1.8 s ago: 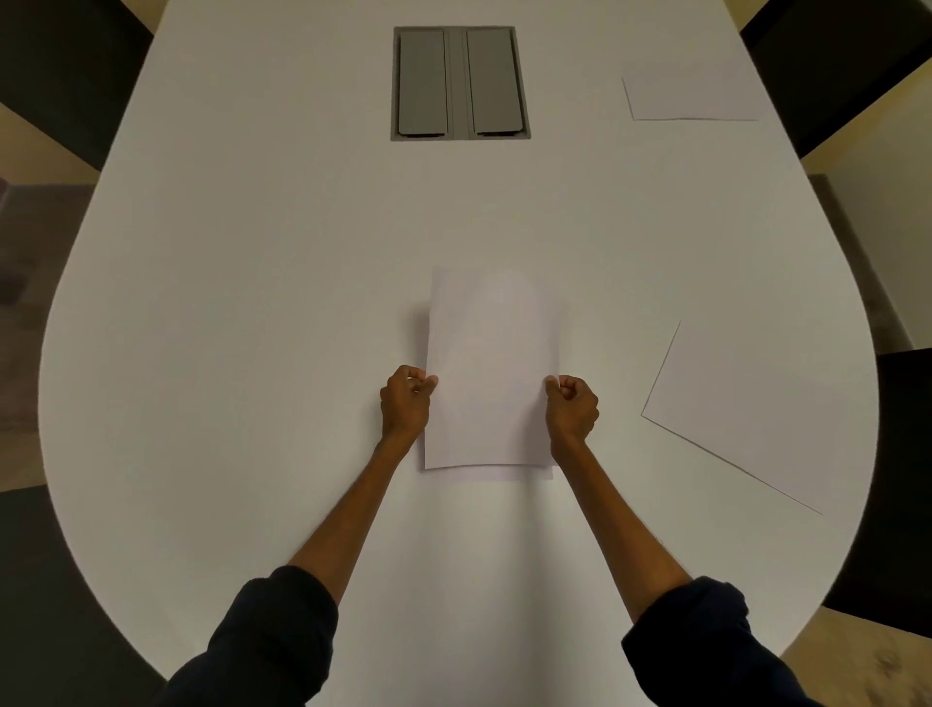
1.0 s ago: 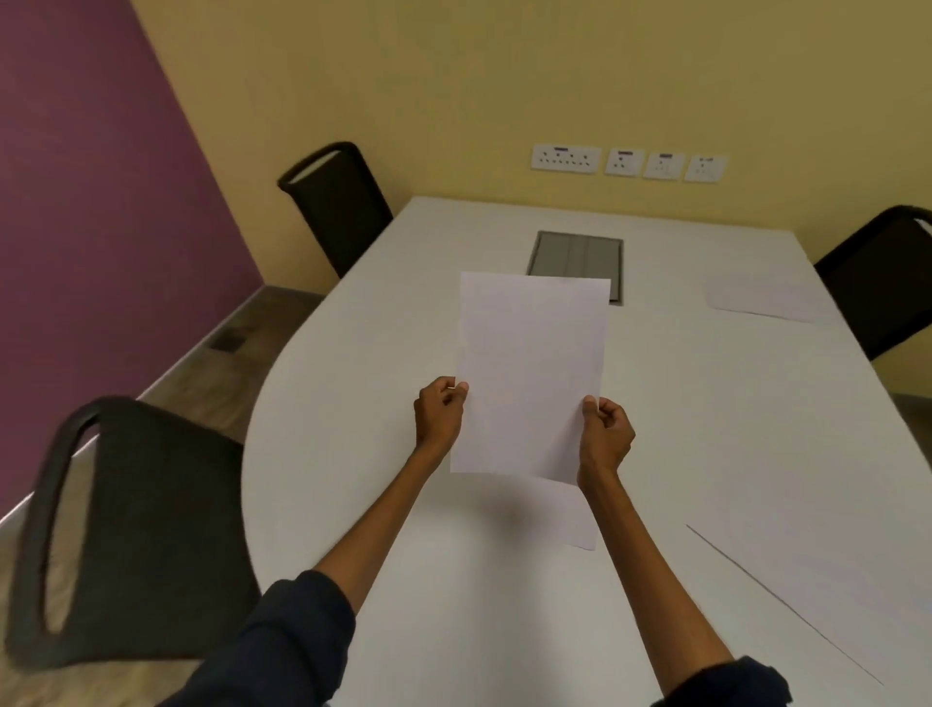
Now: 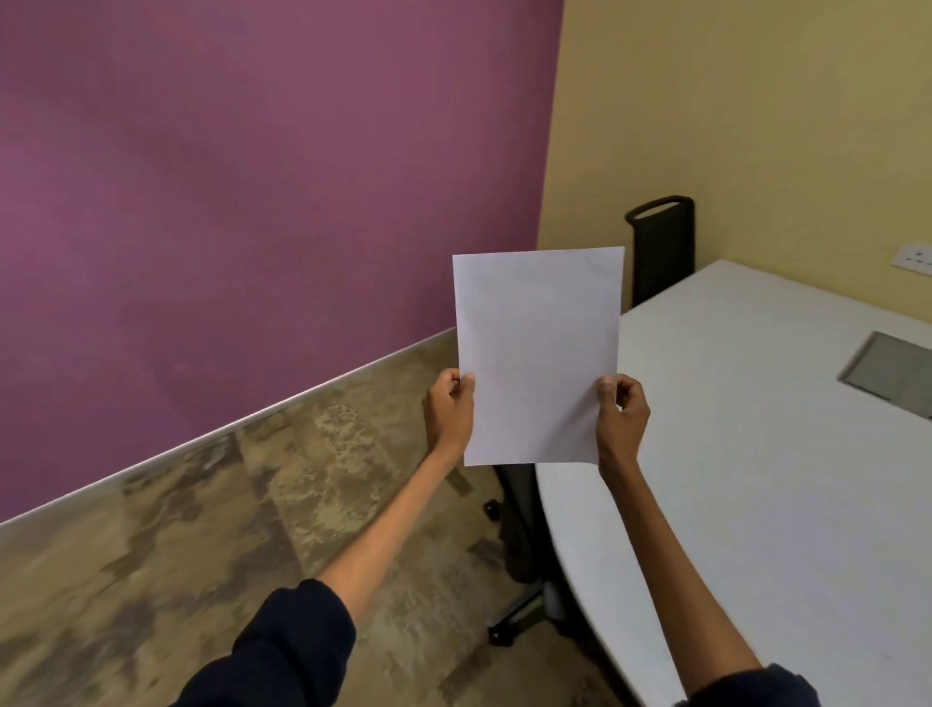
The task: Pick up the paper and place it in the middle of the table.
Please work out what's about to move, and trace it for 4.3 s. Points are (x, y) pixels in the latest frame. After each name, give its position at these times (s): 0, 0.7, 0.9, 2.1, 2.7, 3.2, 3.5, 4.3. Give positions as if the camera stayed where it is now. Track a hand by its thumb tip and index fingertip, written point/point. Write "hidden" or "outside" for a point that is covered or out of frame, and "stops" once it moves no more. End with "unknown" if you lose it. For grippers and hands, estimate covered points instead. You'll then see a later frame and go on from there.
white paper sheet: (537, 360) (386, 321) (397, 289) (592, 315) (644, 413) (630, 451) (629, 458) (628, 461)
left hand: (470, 377)/(467, 395) (326, 324)/(327, 342) (343, 287)/(344, 303) (559, 285)/(558, 292) (624, 369)/(611, 371) (622, 408)/(610, 402) (624, 415)/(617, 416) (601, 435)/(641, 436)
right hand: (605, 379)/(603, 383) (428, 322)/(426, 329) (435, 291)/(433, 299) (598, 330)/(595, 337) (650, 433)/(648, 441) (636, 472)/(633, 483) (633, 476)/(633, 486) (608, 452)/(648, 476)

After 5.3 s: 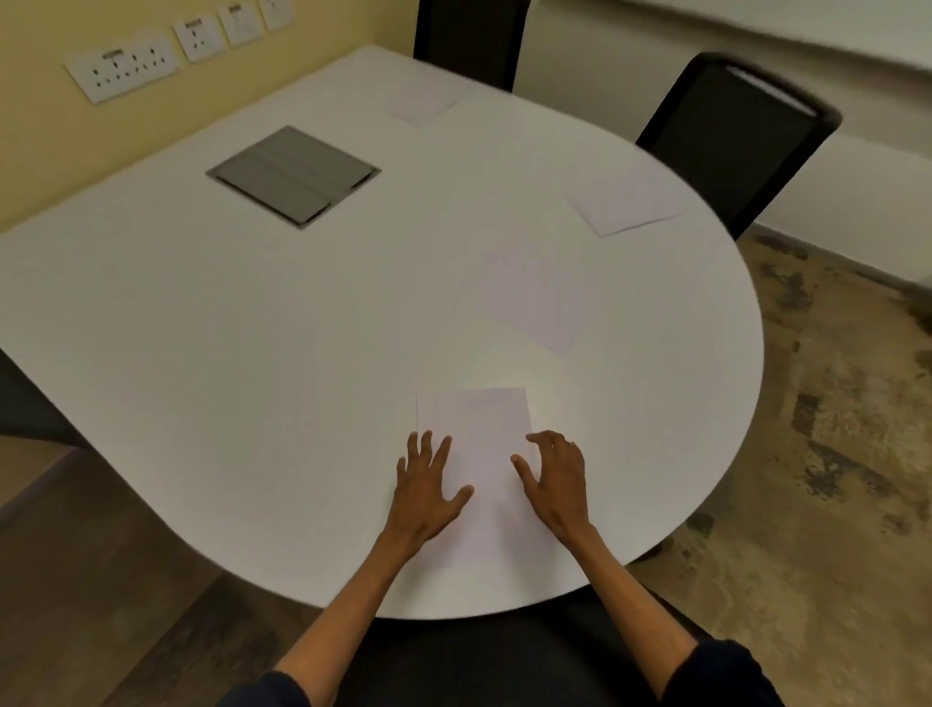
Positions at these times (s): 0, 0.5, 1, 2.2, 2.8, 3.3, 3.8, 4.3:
left hand: (472, 482)/(442, 432) (531, 413)/(499, 353) (743, 403)/(684, 323) (688, 223)/(645, 210) (557, 253)/(531, 245) (544, 302)/(521, 307) (540, 304)/(506, 321) (539, 310)/(514, 320)
right hand: (519, 457)/(531, 437) (642, 409)/(675, 378) (920, 403)/outside (760, 212)/(763, 191) (608, 213)/(597, 199) (572, 255)/(561, 242) (564, 278)/(552, 263) (557, 288)/(554, 267)

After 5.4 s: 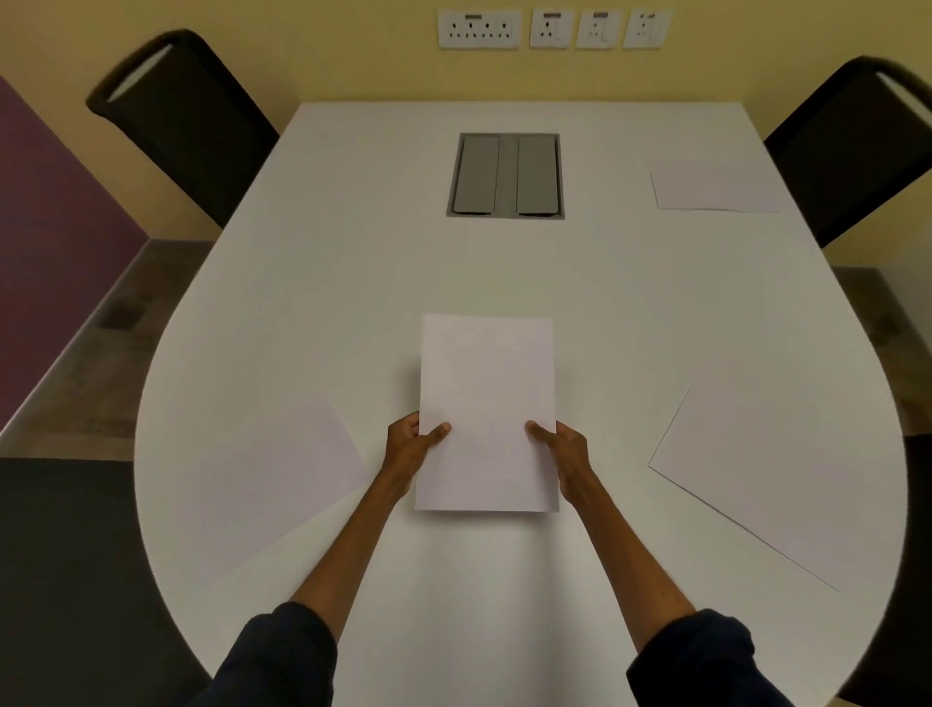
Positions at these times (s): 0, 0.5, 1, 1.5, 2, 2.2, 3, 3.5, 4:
white paper sheet: (488, 413) (347, 413) outside outside outside outside outside outside (4, 38)
left hand: (450, 427)/(444, 418) (301, 453)/(295, 451) outside outside outside outside outside outside outside
right hand: (526, 427)/(529, 429) (409, 425)/(416, 419) outside outside outside outside outside outside (24, 48)/(34, 52)

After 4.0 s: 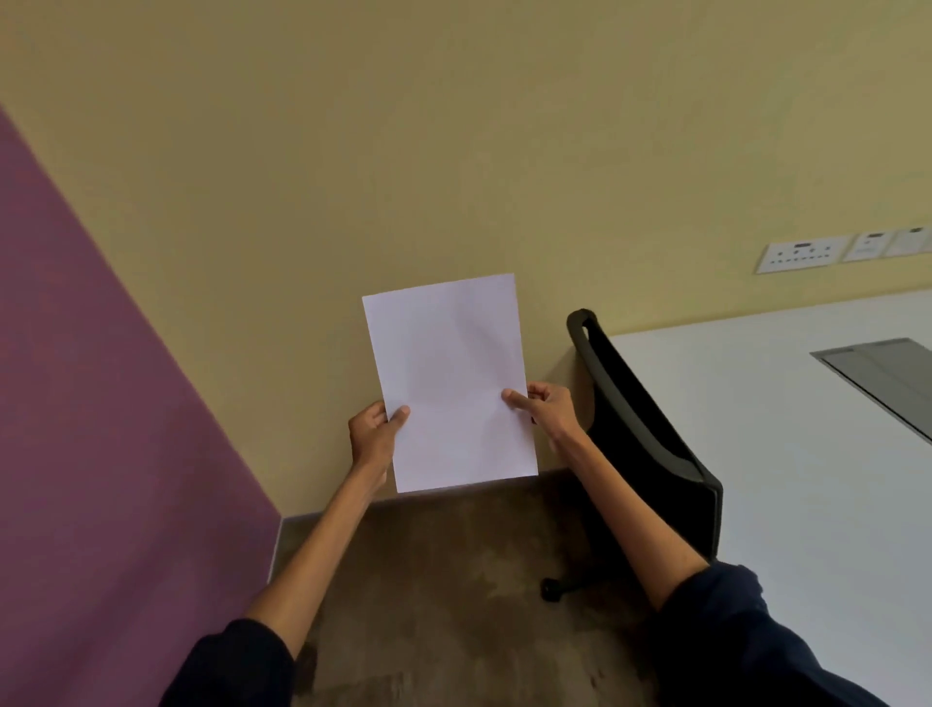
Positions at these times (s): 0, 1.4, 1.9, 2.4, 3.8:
white paper sheet: (453, 385) (757, 325) (758, 405) (738, 432) (739, 422)
left hand: (407, 414)/(406, 406) (717, 312)/(710, 305) (726, 381)/(717, 369) (705, 407)/(704, 392) (718, 406)/(735, 388)
right hand: (505, 396)/(507, 398) (787, 354)/(787, 357) (781, 433)/(780, 443) (758, 460)/(760, 467) (752, 442)/(791, 458)

